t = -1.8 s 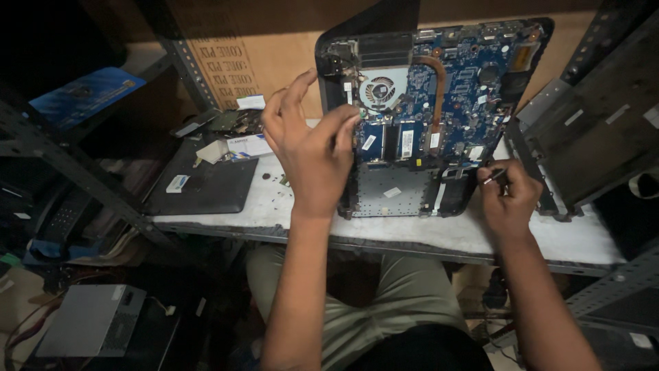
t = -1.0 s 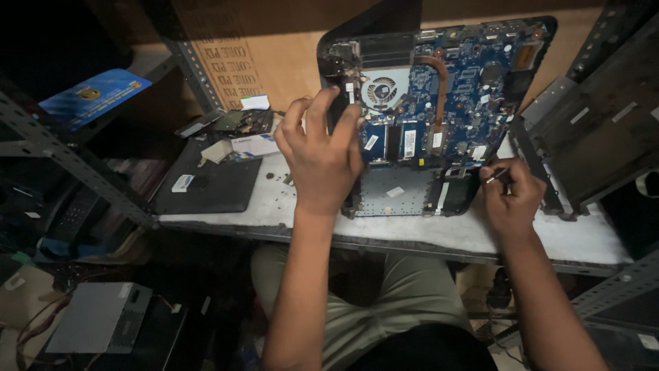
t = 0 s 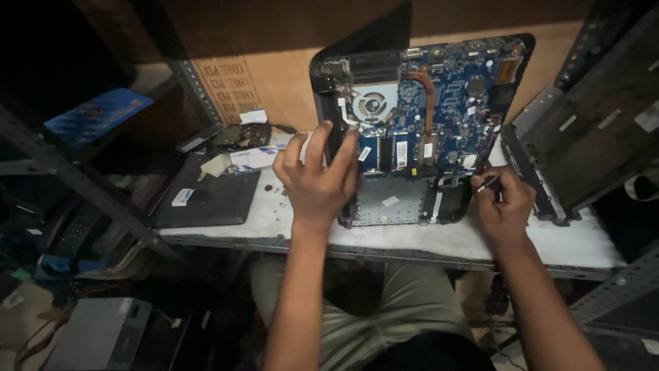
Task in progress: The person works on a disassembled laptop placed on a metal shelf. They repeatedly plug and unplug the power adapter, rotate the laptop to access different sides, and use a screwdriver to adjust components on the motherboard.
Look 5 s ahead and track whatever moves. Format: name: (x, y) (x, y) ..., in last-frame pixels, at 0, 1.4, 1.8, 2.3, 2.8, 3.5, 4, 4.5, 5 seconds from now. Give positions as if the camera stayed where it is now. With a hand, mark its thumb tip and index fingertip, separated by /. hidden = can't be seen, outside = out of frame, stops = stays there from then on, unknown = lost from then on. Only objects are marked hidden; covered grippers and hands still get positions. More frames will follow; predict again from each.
small dark screwdriver: (487, 183) (490, 187) (488, 183) (489, 184) (448, 172) (369, 148) (377, 159) hidden hidden
black power adapter cable: hidden hidden hidden hidden hidden hidden hidden (462, 213) (445, 209)
left hand: (351, 150)/(353, 132) (371, 144)/(363, 125) (356, 155)/(357, 130) (356, 140)/(346, 129) (353, 139)/(346, 131) (350, 140)/(348, 125) (346, 150)/(337, 130) (319, 171)/(321, 156) (322, 168)/(330, 162)
right hand: (479, 176)/(485, 181) (481, 177)/(486, 181) (480, 176)/(485, 179) (481, 176)/(488, 178) (388, 182)/(378, 164) (379, 142)/(362, 129) (378, 165)/(366, 129) (344, 49)/(342, 23) (347, 42)/(338, 26)

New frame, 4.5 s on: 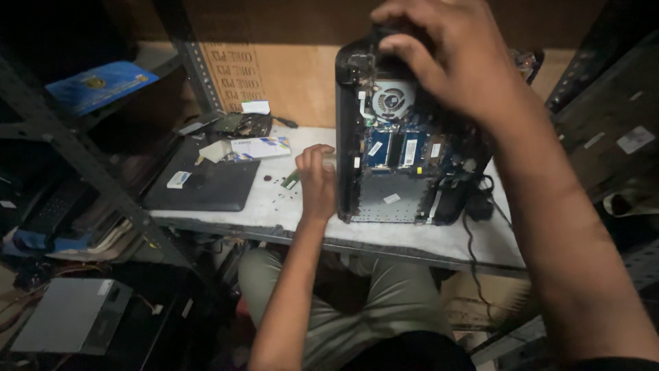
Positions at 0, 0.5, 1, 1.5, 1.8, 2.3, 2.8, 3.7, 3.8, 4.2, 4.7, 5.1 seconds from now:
black power adapter cable: (479, 204) (460, 201) (457, 197) (451, 202) stops
left hand: (331, 163)/(331, 150) (334, 161)/(339, 156) (333, 162)/(339, 157) (335, 163)/(341, 156) (334, 163)/(342, 158) (334, 162)/(342, 157) (334, 163)/(342, 157) (335, 163)/(340, 157) (334, 163)/(340, 157) (334, 163)/(341, 156) (331, 177)/(350, 152) (347, 180)/(355, 161)
right hand: (387, 45)/(388, 22) (386, 40)/(381, 25) (389, 44)/(377, 28) (380, 45)/(375, 20) (381, 43)/(370, 23) (373, 47)/(366, 30) (372, 48)/(359, 24) (356, 52)/(372, 52) (355, 53)/(371, 49) (354, 39)/(367, 48) (399, 77)/(433, 34) (534, 122)/(535, 118)

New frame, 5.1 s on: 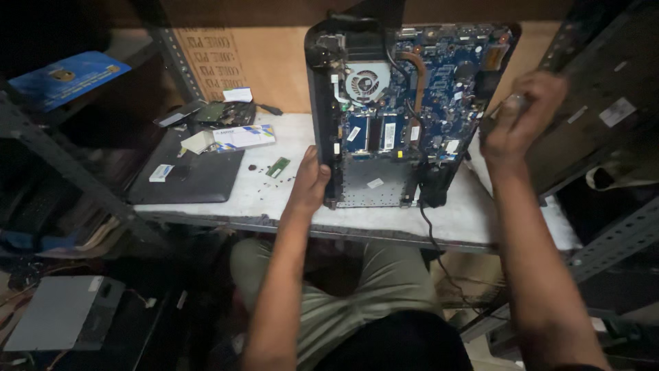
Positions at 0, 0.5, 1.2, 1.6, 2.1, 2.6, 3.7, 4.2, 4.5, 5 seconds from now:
small dark screwdriver: (518, 105) hidden hidden (485, 130) (492, 118) (499, 102) (490, 117) (497, 107) (485, 126) (488, 110)
right hand: (513, 99)/(515, 95) (454, 156)/(466, 141) (461, 155)/(474, 144) (475, 136)/(489, 130) (477, 125)/(478, 121) (490, 118)/(513, 85) (479, 130)/(497, 96) (480, 131)/(506, 97) (475, 131)/(483, 120) (484, 121)/(498, 108)

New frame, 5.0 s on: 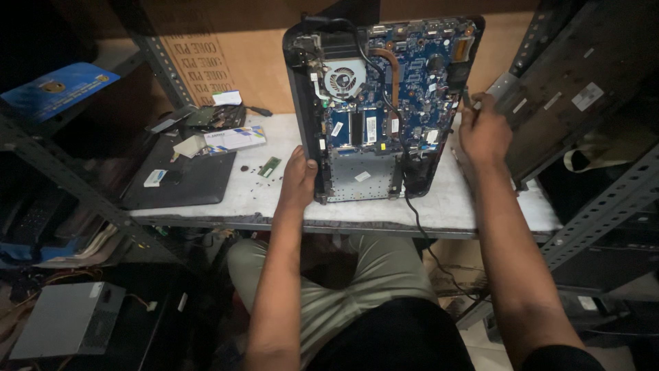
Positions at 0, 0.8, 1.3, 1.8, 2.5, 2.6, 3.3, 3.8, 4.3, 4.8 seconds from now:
small dark screwdriver: (467, 101) (464, 112) (465, 108) (462, 115) (459, 126) hidden hidden hidden hidden hidden
right hand: (465, 111)/(477, 98) (458, 118)/(474, 101) (457, 116)/(471, 105) (456, 121)/(467, 109) (447, 133)/(456, 120) (446, 145)/(449, 131) stops

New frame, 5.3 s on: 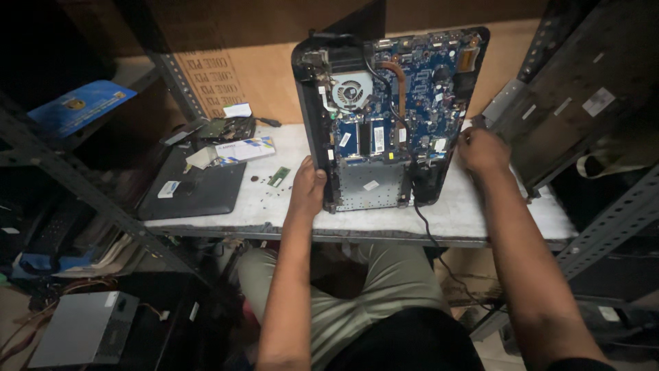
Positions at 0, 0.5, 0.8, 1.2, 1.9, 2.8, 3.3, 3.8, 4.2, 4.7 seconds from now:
right hand: (458, 139)/(462, 136) (457, 138)/(460, 136) (456, 135)/(461, 135) (458, 134)/(462, 137) (464, 127)/(479, 118) (465, 124)/(480, 113) (464, 125)/(477, 116) stops

